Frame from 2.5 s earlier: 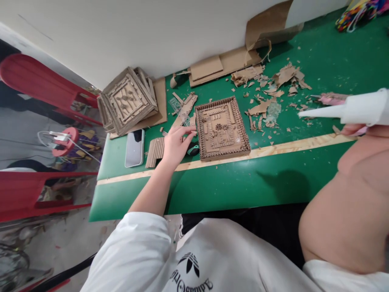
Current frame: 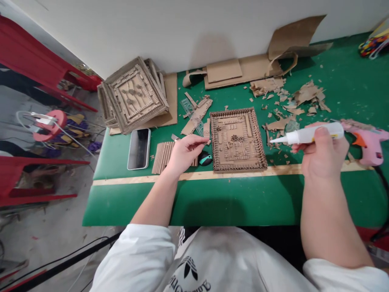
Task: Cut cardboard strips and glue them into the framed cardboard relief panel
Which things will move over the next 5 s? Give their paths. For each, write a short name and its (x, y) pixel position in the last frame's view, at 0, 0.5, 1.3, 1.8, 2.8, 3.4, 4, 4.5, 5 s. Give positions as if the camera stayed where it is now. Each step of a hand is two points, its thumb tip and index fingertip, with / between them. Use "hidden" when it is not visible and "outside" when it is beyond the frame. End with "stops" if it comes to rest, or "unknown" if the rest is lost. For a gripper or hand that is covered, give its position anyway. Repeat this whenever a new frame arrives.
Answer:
white glue bottle: (312, 134) (313, 134) (312, 135) (312, 135) (315, 135) (362, 131) outside stops
left hand: (204, 145)/(209, 140) (205, 146)/(206, 143) (223, 154)/(223, 154) (220, 152)/(220, 152) (222, 152)/(222, 150) (205, 139)/(204, 141) (224, 152)/(221, 149) (221, 147)/(221, 145) (219, 134)/(218, 134)
right hand: (318, 127)/(309, 130) (320, 128)/(309, 130) (320, 129)/(309, 130) (319, 130)/(308, 131) (323, 128)/(313, 129) (384, 121)/(356, 126) outside/(387, 126) outside/(387, 126) outside/(382, 126)

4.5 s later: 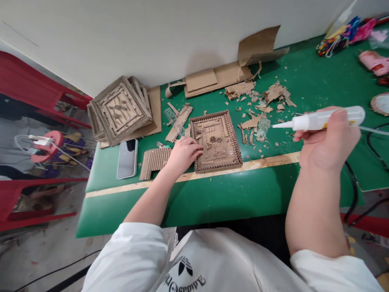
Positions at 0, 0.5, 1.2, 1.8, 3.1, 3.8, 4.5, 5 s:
white glue bottle: (325, 120) (323, 120) (320, 121) (299, 115) (277, 117) stops
pink hot glue gun: (329, 127) (329, 127) (329, 127) (329, 127) (331, 124) (342, 130) (281, 132) (273, 144)
small cardboard strip: hidden hidden hidden hidden (257, 182) (269, 143) (259, 147) (218, 156)
left hand: (201, 149)/(201, 147) (199, 137)/(198, 138) (173, 138)/(175, 137) (203, 145)/(200, 138) (255, 176)/(247, 186) (271, 136)/(262, 133) (263, 144)/(257, 138) (220, 157)/(214, 152)
right hand: (345, 109)/(319, 115) (343, 109)/(316, 116) (339, 110)/(316, 115) (294, 118)/(304, 114) (330, 137)/(336, 134) (317, 146)/(310, 138) (263, 147)/(264, 140) (259, 161)/(257, 154)

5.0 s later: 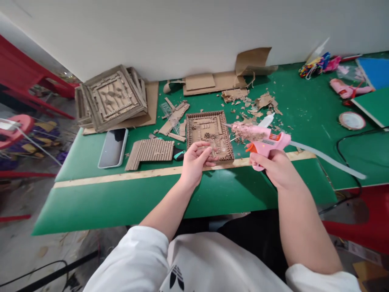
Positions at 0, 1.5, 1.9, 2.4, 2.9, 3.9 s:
pink hot glue gun: (263, 140) (252, 158) (253, 158) (252, 162) (251, 163) (248, 163)
right hand: (250, 153)/(247, 149) (239, 168)/(243, 162) (240, 169)/(244, 164) (239, 171)/(244, 165) (240, 171)/(240, 165) (239, 172)/(238, 164)

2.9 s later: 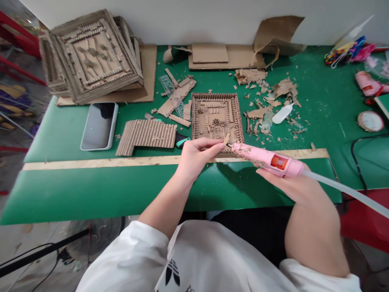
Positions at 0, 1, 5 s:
small cardboard strip: (227, 140) (226, 138) (226, 149)

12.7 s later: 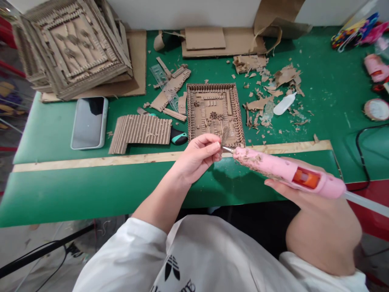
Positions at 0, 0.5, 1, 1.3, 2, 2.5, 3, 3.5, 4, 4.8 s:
pink hot glue gun: hidden (288, 172) (301, 159) (301, 156) (372, 125) (379, 128) (375, 128) (375, 129) (331, 127) (301, 125)
small cardboard strip: (223, 140) (223, 139) (226, 141) (230, 143) (197, 113) (199, 111) (198, 112) stops
left hand: (222, 146)/(218, 144) (220, 143)/(217, 142) (223, 144)/(219, 144) (226, 150)/(222, 148) (194, 120)/(195, 120) (196, 116)/(196, 118) (197, 116)/(197, 119) (198, 117)/(197, 121) (193, 110)/(198, 110) (188, 145)/(185, 144)

